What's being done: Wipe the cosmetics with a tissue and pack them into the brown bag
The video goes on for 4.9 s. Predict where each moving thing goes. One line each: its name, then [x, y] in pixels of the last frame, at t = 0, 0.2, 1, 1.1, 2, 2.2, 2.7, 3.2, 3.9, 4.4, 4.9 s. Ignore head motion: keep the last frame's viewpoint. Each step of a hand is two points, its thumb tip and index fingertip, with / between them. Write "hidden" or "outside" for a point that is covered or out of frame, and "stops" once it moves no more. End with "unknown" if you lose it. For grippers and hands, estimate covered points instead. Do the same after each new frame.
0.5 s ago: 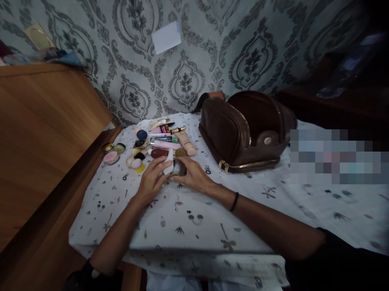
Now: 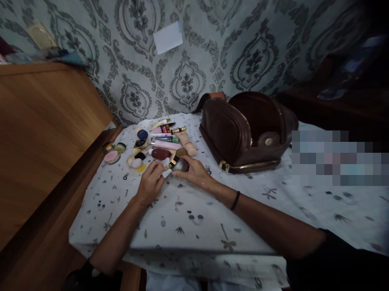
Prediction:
white tissue: [166, 171] [163, 169] [159, 176] [159, 173] [162, 177] [160, 179] [163, 174] [158, 169] [168, 172] [159, 175] [171, 173]
frosted glass jar with gold lid: [178, 164] [177, 164] [173, 171] [173, 171] [173, 177] [173, 174] [175, 169] [168, 174] [176, 176] [172, 178] [175, 178]
left hand: [163, 172]/[169, 171] [165, 169]/[166, 169] [161, 165]/[165, 163] [161, 165]/[163, 161] [163, 166]/[166, 166] [160, 163]/[163, 166] [164, 166]/[166, 165] [161, 164]/[165, 166] [171, 174]/[176, 166] [155, 160]/[153, 175] [170, 170]/[171, 170]
right hand: [171, 172]/[177, 159] [171, 173]/[176, 160] [171, 182]/[169, 165] [170, 182]/[168, 165] [166, 188]/[165, 170] [168, 186]/[165, 164] [171, 175]/[169, 157] [170, 179]/[167, 162] [179, 183]/[176, 168] [179, 187]/[175, 168] [180, 187]/[176, 168]

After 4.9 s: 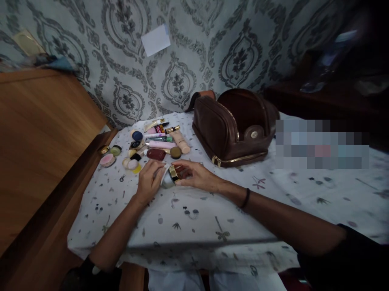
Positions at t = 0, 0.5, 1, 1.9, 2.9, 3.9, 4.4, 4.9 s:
left hand: [164, 169]/[166, 168] [173, 181]/[170, 163] [162, 166]/[167, 165] [170, 177]/[172, 163] [166, 170]/[170, 164] stops

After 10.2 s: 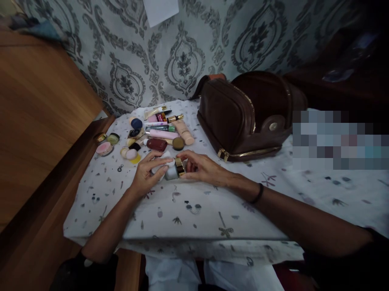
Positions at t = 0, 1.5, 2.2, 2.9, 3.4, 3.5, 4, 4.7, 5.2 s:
white tissue: [169, 162] [158, 174] [160, 166] [162, 183] [164, 182] [164, 182] [156, 168] [159, 174] [165, 183]
frosted glass jar with gold lid: [174, 169] [174, 164] [176, 161] [174, 159] [176, 153] [175, 155] [173, 164] [171, 169] [187, 160]
left hand: [167, 166]/[173, 160] [161, 164]/[161, 166] [161, 170]/[164, 166] [167, 164]/[168, 162] [170, 168]/[174, 168] [170, 168]/[175, 169] [157, 157]/[160, 158] [163, 167]/[165, 166] [174, 174]/[170, 175]
right hand: [179, 177]/[176, 159] [181, 169]/[176, 157] [181, 166]/[180, 153] [182, 164]/[178, 153] [181, 164]/[184, 147] [180, 166]/[183, 149] [179, 173]/[174, 156] [179, 179]/[174, 163] [198, 180]/[191, 144]

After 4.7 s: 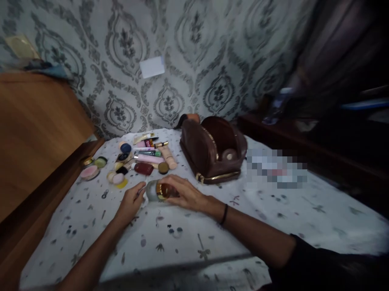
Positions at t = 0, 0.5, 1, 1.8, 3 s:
white tissue: [145, 196] [150, 205] [153, 200] [149, 200] [137, 193]
frosted glass jar with gold lid: [156, 192] [168, 183] [225, 116] hidden hidden
left hand: [149, 190]/[151, 189] [158, 196]/[155, 197] [158, 193]/[151, 190] [154, 192]/[149, 191] [141, 184]/[141, 187]
right hand: [163, 201]/[159, 185] [177, 200]/[171, 170] [226, 122]/[229, 109] [199, 140]/[199, 137] [147, 183]/[145, 181]

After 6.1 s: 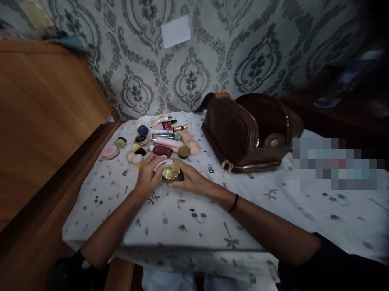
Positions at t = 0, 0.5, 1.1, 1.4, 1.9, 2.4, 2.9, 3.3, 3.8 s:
white tissue: [161, 165] [169, 164] [165, 167] [160, 165] [166, 166] [171, 170] [170, 171] [159, 168] [158, 164]
left hand: [164, 164]/[169, 160] [169, 169]/[174, 164] [167, 164]/[170, 162] [162, 161]/[159, 170] [167, 165]/[171, 162] [175, 175]/[179, 172] [168, 177]/[166, 180] [159, 170]/[163, 170] [161, 165]/[162, 169]
right hand: [167, 184]/[165, 162] [168, 184]/[170, 162] [166, 185]/[166, 166] [166, 184]/[166, 161] [166, 186]/[164, 162] [168, 181]/[174, 173] [168, 178]/[170, 163] stops

